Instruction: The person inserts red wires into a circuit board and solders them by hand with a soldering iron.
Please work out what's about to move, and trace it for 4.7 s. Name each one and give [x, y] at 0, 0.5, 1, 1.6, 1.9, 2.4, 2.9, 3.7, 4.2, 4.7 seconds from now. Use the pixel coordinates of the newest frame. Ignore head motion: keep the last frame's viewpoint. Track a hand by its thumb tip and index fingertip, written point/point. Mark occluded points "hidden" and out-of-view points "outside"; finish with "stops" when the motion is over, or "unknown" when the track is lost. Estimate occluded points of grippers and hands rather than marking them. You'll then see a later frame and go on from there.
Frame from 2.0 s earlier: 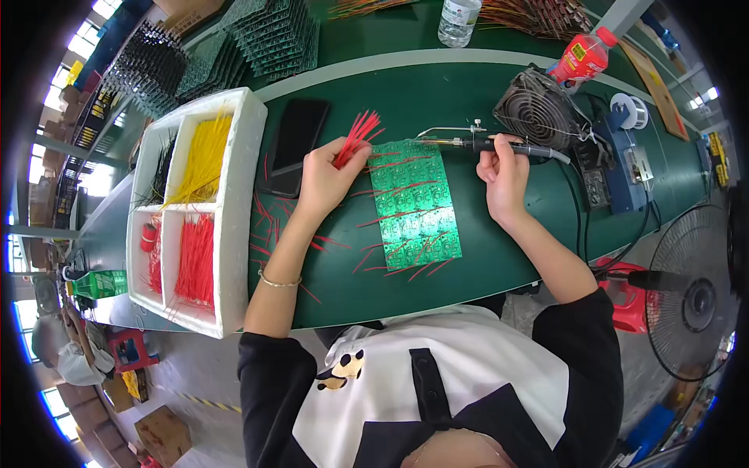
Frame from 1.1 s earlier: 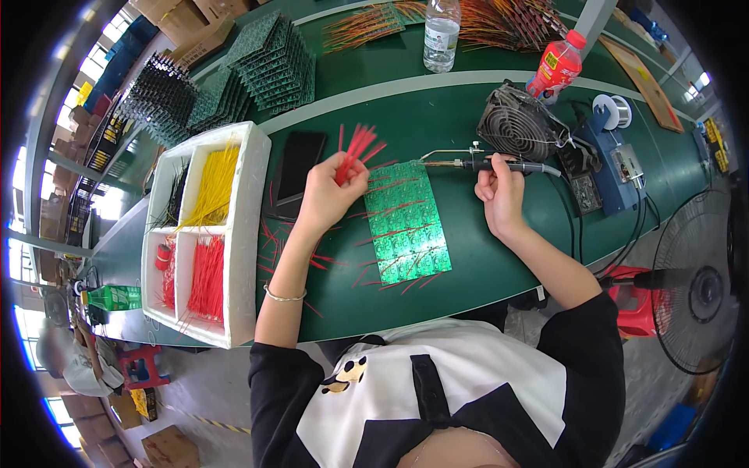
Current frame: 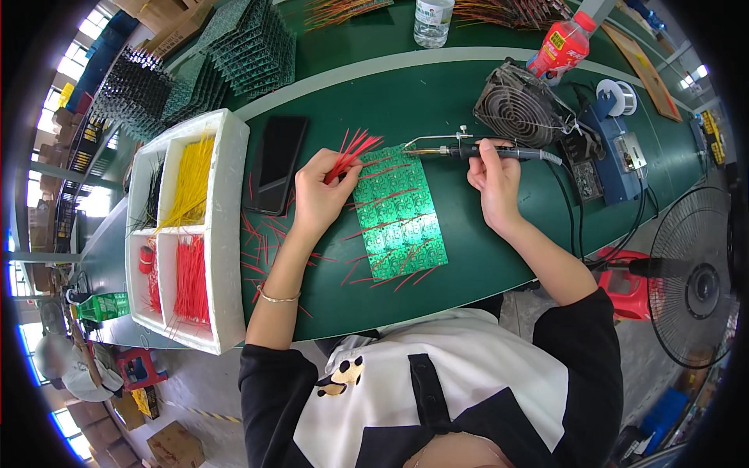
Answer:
bundle of red wires: [351, 156] [357, 159] [357, 158] [356, 156] [356, 156] [356, 154] [357, 155] [357, 155] [354, 148] [298, 105]
soldering iron with solder feeder: [470, 151] hidden hidden [467, 153] [467, 154] [474, 149] [467, 152] [473, 152] [475, 150] [486, 150]
left hand: [356, 169]/[354, 163] [360, 169]/[358, 162] [361, 168]/[359, 161] [360, 168]/[360, 159] [359, 167]/[360, 159] [360, 167]/[360, 158] [360, 166]/[359, 157] [362, 165]/[358, 156] [354, 160]/[354, 153] [301, 123]/[303, 123]

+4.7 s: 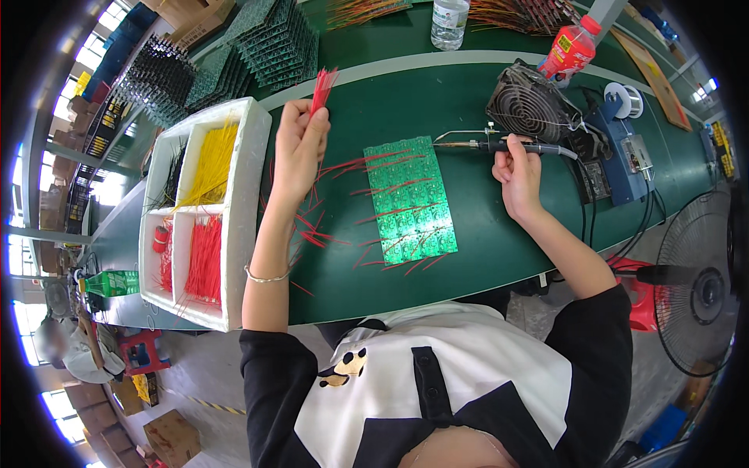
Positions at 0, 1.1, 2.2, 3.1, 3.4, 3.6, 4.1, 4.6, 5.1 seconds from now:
bundle of red wires: [321, 96] [383, 144] [381, 145] [383, 144] [383, 143] [384, 143] [384, 143] [384, 138] [336, 145]
left hand: [323, 112]/[324, 113] [387, 155]/[384, 147] [385, 153]/[384, 145] [385, 153]/[386, 144] [385, 152]/[383, 144] [386, 151]/[384, 144] [386, 152]/[385, 143] [383, 151]/[381, 144] [340, 161]/[333, 159]

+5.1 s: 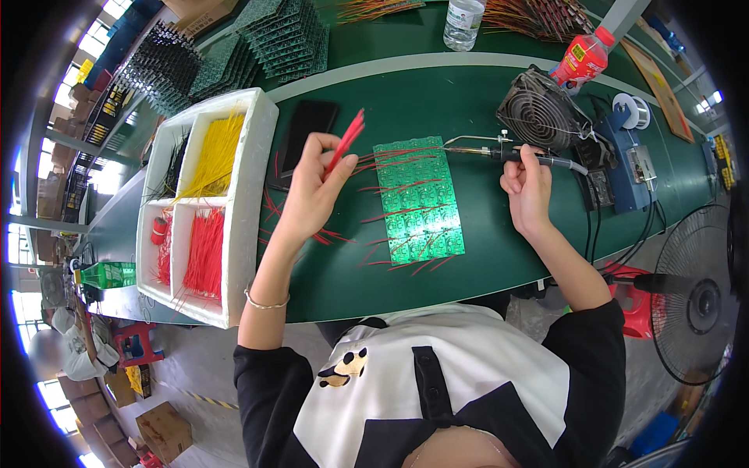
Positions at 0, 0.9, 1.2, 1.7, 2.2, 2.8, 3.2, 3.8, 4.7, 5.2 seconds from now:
bundle of red wires: [346, 140] [333, 162] [328, 157] [349, 172] [354, 171] stops
soldering iron with solder feeder: [509, 154] [482, 165] [480, 166] [477, 169] [468, 172] [463, 173] stops
left hand: [351, 157]/[342, 154] [350, 177]/[347, 179] [337, 170]/[337, 172] [359, 190]/[355, 187] [354, 183]/[359, 173] [354, 189]/[362, 180] stops
right hand: [526, 147]/[517, 154] [504, 154]/[489, 157] unknown

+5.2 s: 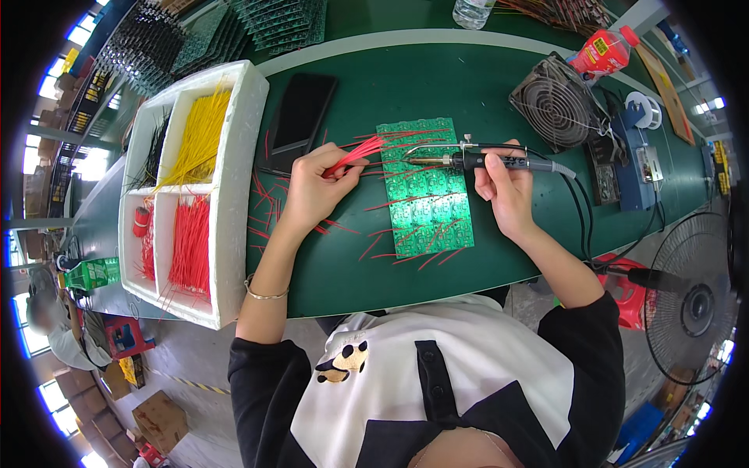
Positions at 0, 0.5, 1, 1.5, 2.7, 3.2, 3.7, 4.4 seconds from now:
bundle of red wires: [357, 153] [358, 153] [290, 126] [316, 132] [353, 142] [369, 149] stops
soldering iron with solder feeder: [473, 160] [487, 156] [510, 150] [504, 153] [500, 154] [497, 156] stops
left hand: [353, 171]/[362, 162] [357, 170]/[361, 161] [300, 141]/[312, 146] [341, 149]/[338, 152] [362, 164]/[359, 157] [368, 162]/[367, 154] stops
right hand: [491, 157]/[488, 158] [508, 150]/[500, 150] [530, 148]/[518, 145] [528, 147]/[513, 147] [519, 148]/[511, 148] [516, 152]/[509, 152] [513, 154]/[505, 152] [509, 152]/[503, 156]

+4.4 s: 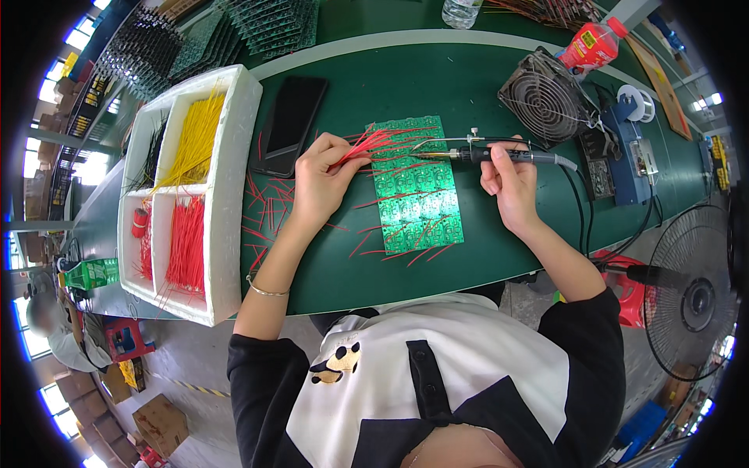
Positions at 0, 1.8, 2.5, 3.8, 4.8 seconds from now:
soldering iron with solder feeder: [480, 154] [482, 155] [493, 150] [506, 153] [506, 154]
right hand: [497, 148]/[492, 152] [500, 149]/[494, 151] [516, 141]/[503, 148] [528, 147]/[513, 148] [527, 148]/[514, 146]

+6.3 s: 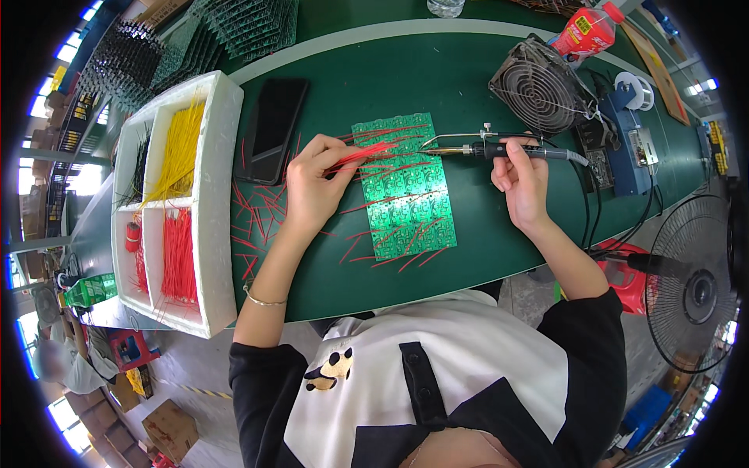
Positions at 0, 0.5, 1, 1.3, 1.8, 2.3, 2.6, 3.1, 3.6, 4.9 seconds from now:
bundle of red wires: [363, 154] [364, 152] [366, 154] [366, 154] [366, 155] [367, 153] [367, 154] [367, 152] [363, 191] [334, 114]
soldering iron with solder feeder: [493, 150] [493, 150] [499, 150] [495, 152] [494, 152] [496, 150] [495, 150] [501, 149] [494, 141] [510, 130]
left hand: [353, 162]/[358, 149] [357, 160]/[360, 149] [358, 162]/[361, 148] [358, 161]/[361, 148] [359, 161]/[362, 148] [357, 160]/[361, 147] [357, 161]/[363, 148] [358, 160]/[362, 147] [354, 196]/[362, 186] [348, 128]/[346, 136]
right hand: [514, 142]/[502, 141] [511, 143]/[504, 145] [521, 142]/[511, 143] [516, 143]/[507, 144] [515, 145]/[507, 145] [516, 142]/[508, 144] [514, 143]/[507, 144] [522, 141]/[512, 142] [520, 135]/[500, 143] [534, 125]/[517, 122]

